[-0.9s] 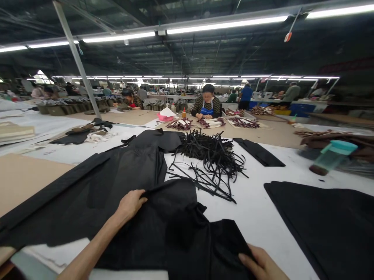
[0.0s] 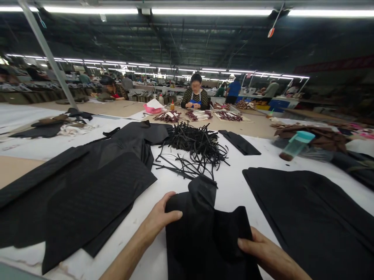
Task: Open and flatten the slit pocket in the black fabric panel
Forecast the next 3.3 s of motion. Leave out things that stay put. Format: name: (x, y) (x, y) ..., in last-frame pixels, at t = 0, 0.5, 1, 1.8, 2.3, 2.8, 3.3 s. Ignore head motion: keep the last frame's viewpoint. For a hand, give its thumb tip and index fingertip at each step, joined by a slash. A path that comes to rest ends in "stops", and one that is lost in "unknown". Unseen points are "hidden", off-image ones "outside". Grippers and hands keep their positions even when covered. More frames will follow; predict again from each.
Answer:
black fabric panel with slit: (205, 237) (201, 238) (203, 238) (222, 238) (196, 247) (194, 246) (196, 243)
left hand: (181, 213)/(177, 195) (188, 212)/(192, 209) (193, 225)/(199, 222) (214, 255)/(209, 231) (173, 221)/(177, 231) (142, 205)/(144, 208) (152, 206)/(146, 203)
right hand: (236, 239)/(226, 234) (210, 235)/(209, 215) (206, 231)/(198, 230) (209, 239)/(202, 245) (223, 217)/(224, 228) (267, 225)/(275, 242) (267, 234)/(256, 216)

